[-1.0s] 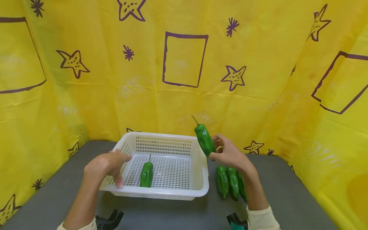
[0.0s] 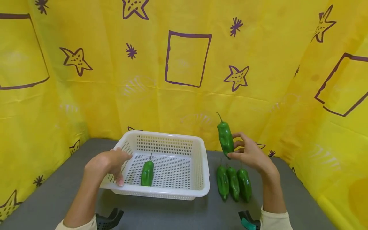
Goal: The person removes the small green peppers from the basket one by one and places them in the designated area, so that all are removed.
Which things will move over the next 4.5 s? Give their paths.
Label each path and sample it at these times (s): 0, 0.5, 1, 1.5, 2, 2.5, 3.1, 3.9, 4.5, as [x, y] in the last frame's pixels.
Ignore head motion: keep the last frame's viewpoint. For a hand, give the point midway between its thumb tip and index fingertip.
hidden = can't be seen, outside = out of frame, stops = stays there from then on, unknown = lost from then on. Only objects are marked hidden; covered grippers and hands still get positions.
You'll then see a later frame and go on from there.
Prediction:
small green pepper: [225, 139] [236, 144] [254, 169] [256, 181] [255, 182] stops
right hand: [226, 147] [239, 152] [261, 174] [261, 185] [260, 186] [260, 185] [260, 184] [222, 152] [196, 153]

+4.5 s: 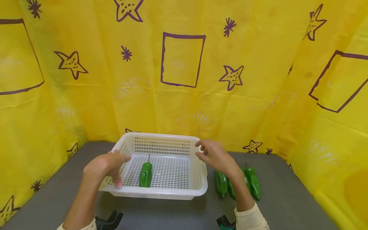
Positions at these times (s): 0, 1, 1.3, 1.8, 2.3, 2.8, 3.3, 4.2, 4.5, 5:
small green pepper: [146, 174] [146, 174] [147, 172] [147, 173] [143, 173] [143, 170] [163, 166] [165, 155] [169, 152] [180, 145]
right hand: [193, 153] [136, 182] [138, 184] [146, 188] [141, 187] [136, 187] [151, 185] [166, 164] [170, 161] [182, 155]

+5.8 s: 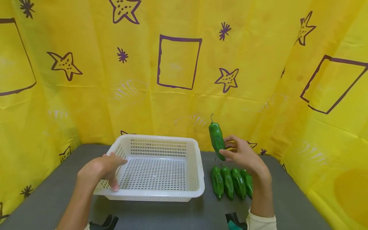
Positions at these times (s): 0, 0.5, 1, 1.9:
small green pepper: [217, 141] [236, 145] [245, 159] [259, 182]
right hand: [219, 149] [239, 153] unknown

